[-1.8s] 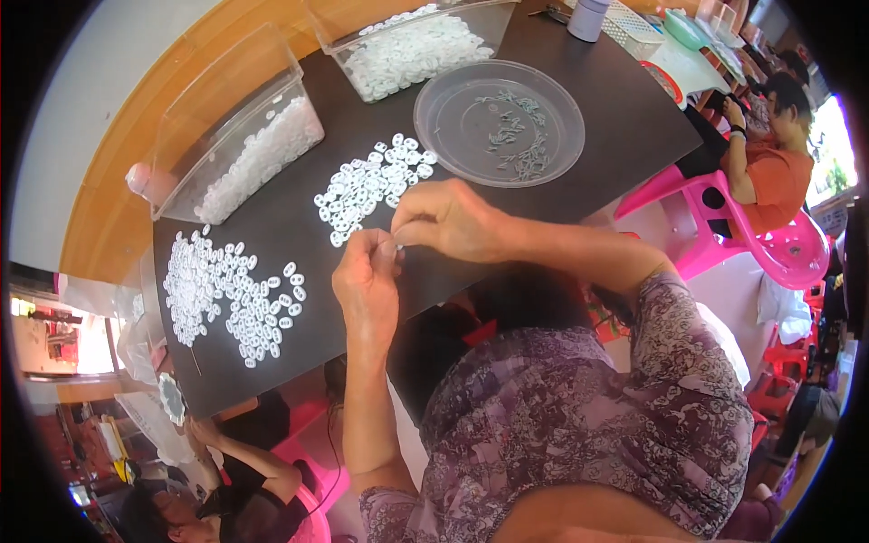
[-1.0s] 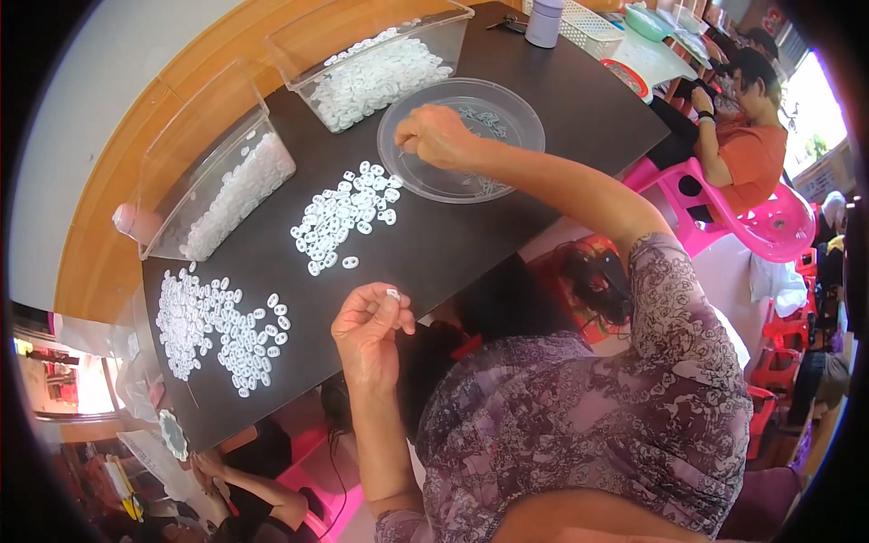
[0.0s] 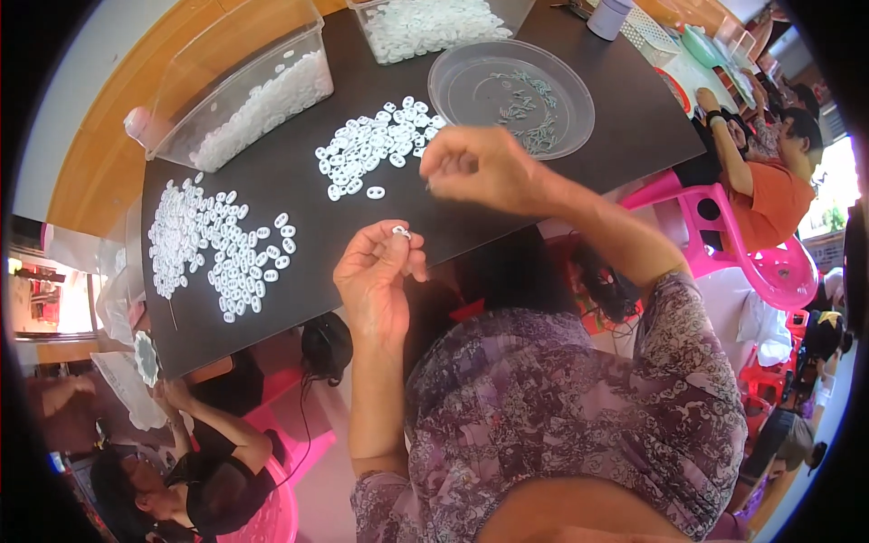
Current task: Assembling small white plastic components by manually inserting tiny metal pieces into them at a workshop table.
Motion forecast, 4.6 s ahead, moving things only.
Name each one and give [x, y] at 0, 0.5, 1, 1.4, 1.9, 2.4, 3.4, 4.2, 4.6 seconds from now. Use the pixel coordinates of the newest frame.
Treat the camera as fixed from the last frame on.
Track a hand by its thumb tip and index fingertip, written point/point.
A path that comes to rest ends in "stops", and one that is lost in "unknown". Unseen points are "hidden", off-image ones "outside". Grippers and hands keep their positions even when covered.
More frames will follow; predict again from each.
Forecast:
white oval plastic piece: [401, 232] [396, 246] [392, 250] [386, 247] [375, 248] [374, 252] [357, 250] [368, 249] [371, 252]
white oval plastic piece: [376, 193] [376, 193] [376, 193] [376, 193] [376, 193] [376, 193] [375, 182] [382, 228] [378, 235]
tiny metal spring: [428, 186] [404, 243] hidden hidden hidden hidden [364, 244] [374, 240] [377, 244]
left hand: [399, 230]/[402, 226] [395, 245]/[397, 241] [394, 250]/[397, 248] [382, 245]/[388, 241] [374, 249]/[376, 243] [376, 252]/[378, 247] [357, 251]/[355, 239] [368, 249]/[366, 239] [370, 250]/[369, 243]
right hand: [439, 186]/[435, 173] [409, 249]/[407, 230] [404, 250]/[401, 235] [398, 240]/[394, 234] [390, 245]/[395, 243] [389, 248]/[396, 246] [388, 189]/[386, 183] [391, 217]/[382, 217] [388, 227]/[378, 225]

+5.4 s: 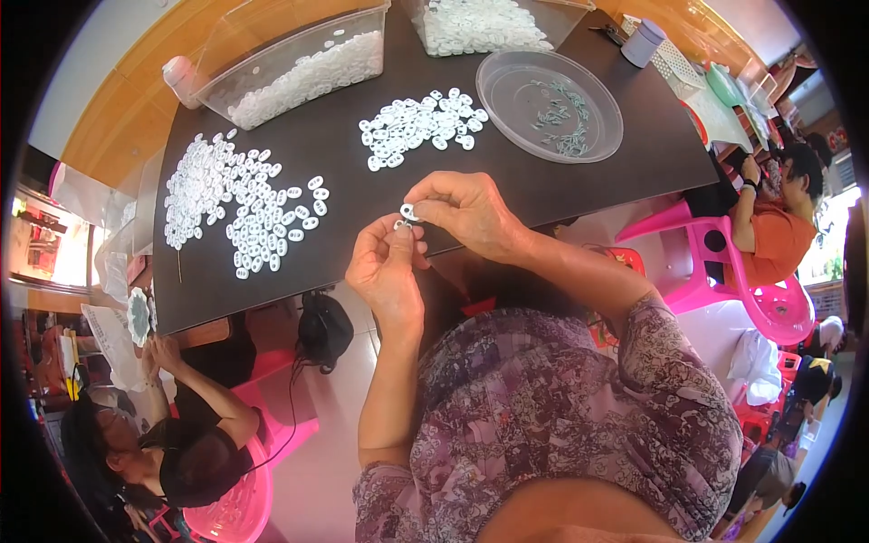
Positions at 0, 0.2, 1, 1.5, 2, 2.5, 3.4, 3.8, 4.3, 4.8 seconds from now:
right hand: [421, 207]/[414, 203] [422, 207]/[414, 204] [424, 208]/[415, 203] [423, 207]/[416, 206] [423, 209]/[416, 208] [416, 217]/[411, 217] [424, 215]/[416, 218] [423, 228]/[413, 219] [428, 228]/[410, 209] [429, 222]/[419, 202]

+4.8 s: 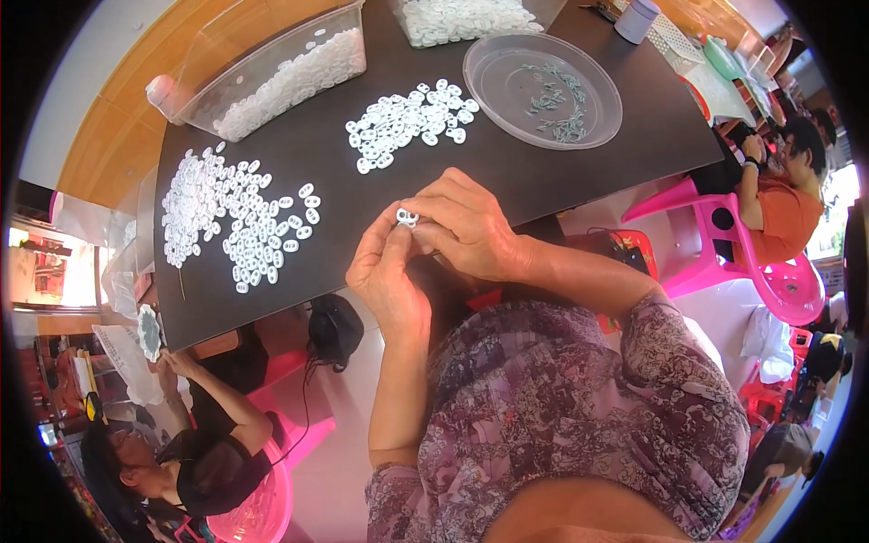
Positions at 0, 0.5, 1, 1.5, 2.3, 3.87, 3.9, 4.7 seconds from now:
white oval plastic piece: [409, 224] [412, 225] [413, 225] [417, 229] [414, 231] [403, 245] stops
white oval plastic piece: [406, 216] [410, 219] [409, 220] [415, 222] [412, 223] [402, 238] [402, 238] [403, 246]
left hand: [399, 227]/[396, 206] [408, 229]/[404, 204] [402, 226]/[399, 204] [406, 227]/[401, 206] [399, 230]/[397, 213] [390, 249]/[385, 229] [390, 249]/[385, 230] [392, 254]/[389, 237]
right hand: [423, 223]/[410, 204] [426, 232]/[415, 206] [426, 229]/[411, 206] [430, 230]/[418, 208] [424, 235]/[415, 208] [411, 252]/[405, 225] [411, 253]/[405, 227] [410, 257]/[404, 232]

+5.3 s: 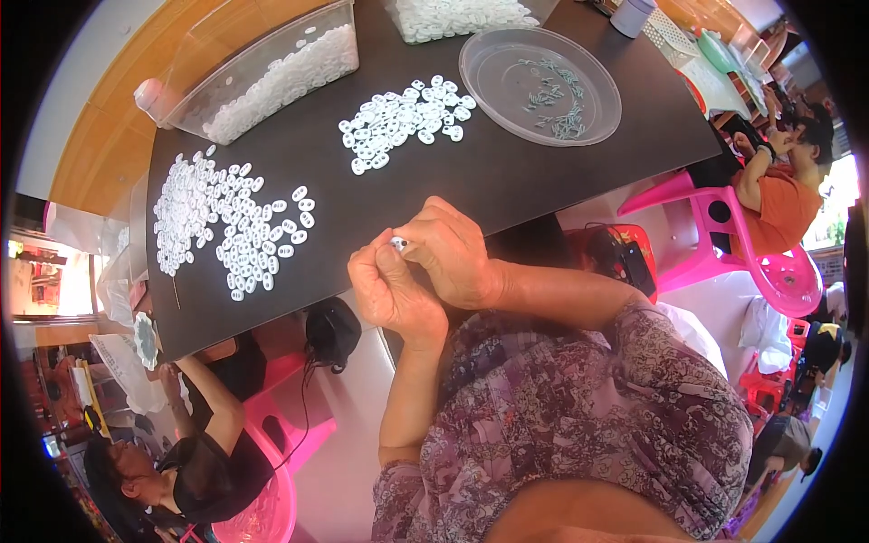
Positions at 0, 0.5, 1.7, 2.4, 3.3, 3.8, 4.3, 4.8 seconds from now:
white oval plastic piece: [401, 246] [413, 201] hidden hidden hidden hidden hidden hidden
white oval plastic piece: [399, 242] [415, 197] hidden hidden hidden hidden hidden hidden
white oval plastic piece: hidden hidden [363, 178] [384, 159] hidden hidden hidden hidden
left hand: [382, 250]/[387, 235] [361, 209]/[351, 189] [370, 179]/[364, 171] [379, 167]/[374, 165] [416, 196]/[410, 193] stops
right hand: [403, 250]/[404, 234] [425, 202]/[425, 191] outside [513, 25]/[507, 21] [530, 109]/[533, 108] [509, 109]/[503, 104] [520, 93]/[506, 86] [532, 97]/[523, 95]

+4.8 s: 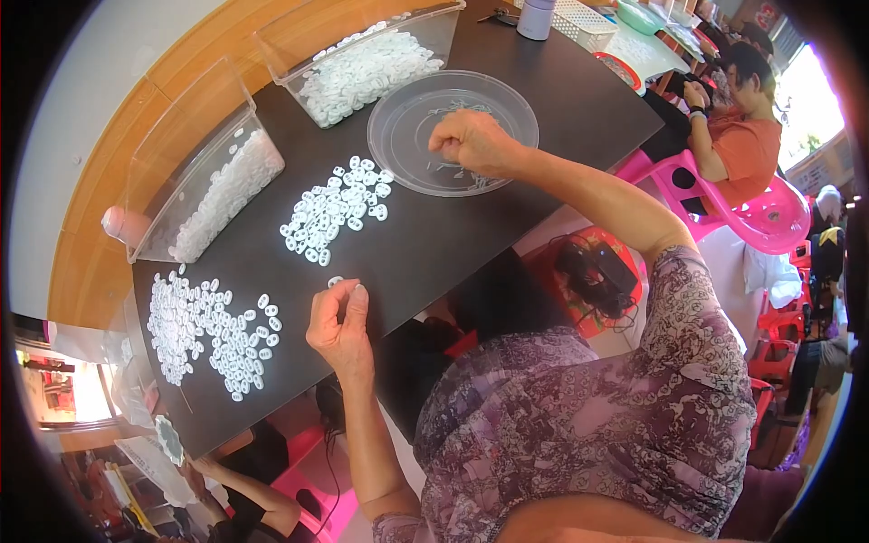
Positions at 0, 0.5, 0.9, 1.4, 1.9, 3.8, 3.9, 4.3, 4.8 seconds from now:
white oval plastic piece: hidden hidden [351, 295] [351, 306] [346, 313] [349, 325] stops
tiny metal spring: hidden hidden hidden [354, 299] [354, 307] [352, 320] [352, 320] [348, 327] [342, 325]
left hand: [362, 286]/[355, 285] [356, 288]/[351, 286] [351, 295]/[341, 289] [355, 309]/[340, 300] [344, 316]/[338, 305] [349, 328]/[348, 325] stops
right hand: [447, 147]/[438, 149] [443, 163]/[442, 161] [407, 201]/[401, 195] [363, 302]/[356, 294] [363, 305]/[356, 297] [360, 320]/[356, 313] stops

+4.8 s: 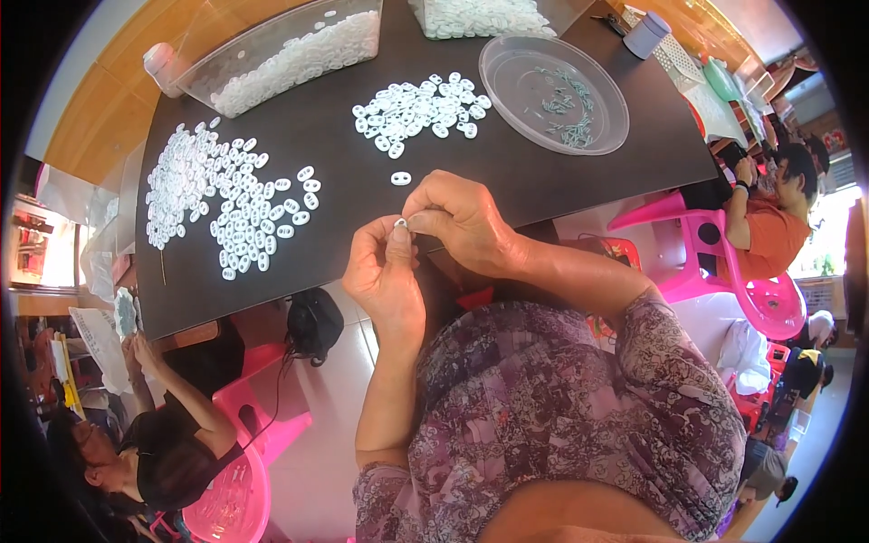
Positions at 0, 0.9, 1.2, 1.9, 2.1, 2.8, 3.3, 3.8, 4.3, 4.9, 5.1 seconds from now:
white oval plastic piece: [401, 223] [377, 222] [381, 220] [392, 214] [397, 219] [403, 223] [401, 223] [404, 221] [408, 215] [415, 214] [418, 216]
white oval plastic piece: [401, 178] [403, 188] [405, 202] [414, 208] [413, 203] [407, 205] [401, 213] [403, 212] [414, 211] [416, 203] [418, 205]
left hand: [402, 225]/[403, 223] [375, 222]/[370, 209] [379, 221]/[375, 209] [387, 216]/[387, 209] [393, 219]/[390, 210] [402, 224]/[398, 214] [400, 221]/[389, 207] [405, 218]/[393, 202] [401, 212]/[396, 198] [406, 211]/[405, 199] [411, 215]/[405, 198]
right hand: [415, 221]/[417, 217] [408, 188]/[405, 178] [410, 192]/[407, 198] [418, 206]/[404, 204] [420, 202]/[408, 198] [416, 199]/[406, 194] [412, 209]/[403, 204] [418, 208]/[407, 204] [426, 220]/[408, 201] [431, 216]/[420, 195] [431, 218]/[421, 196]

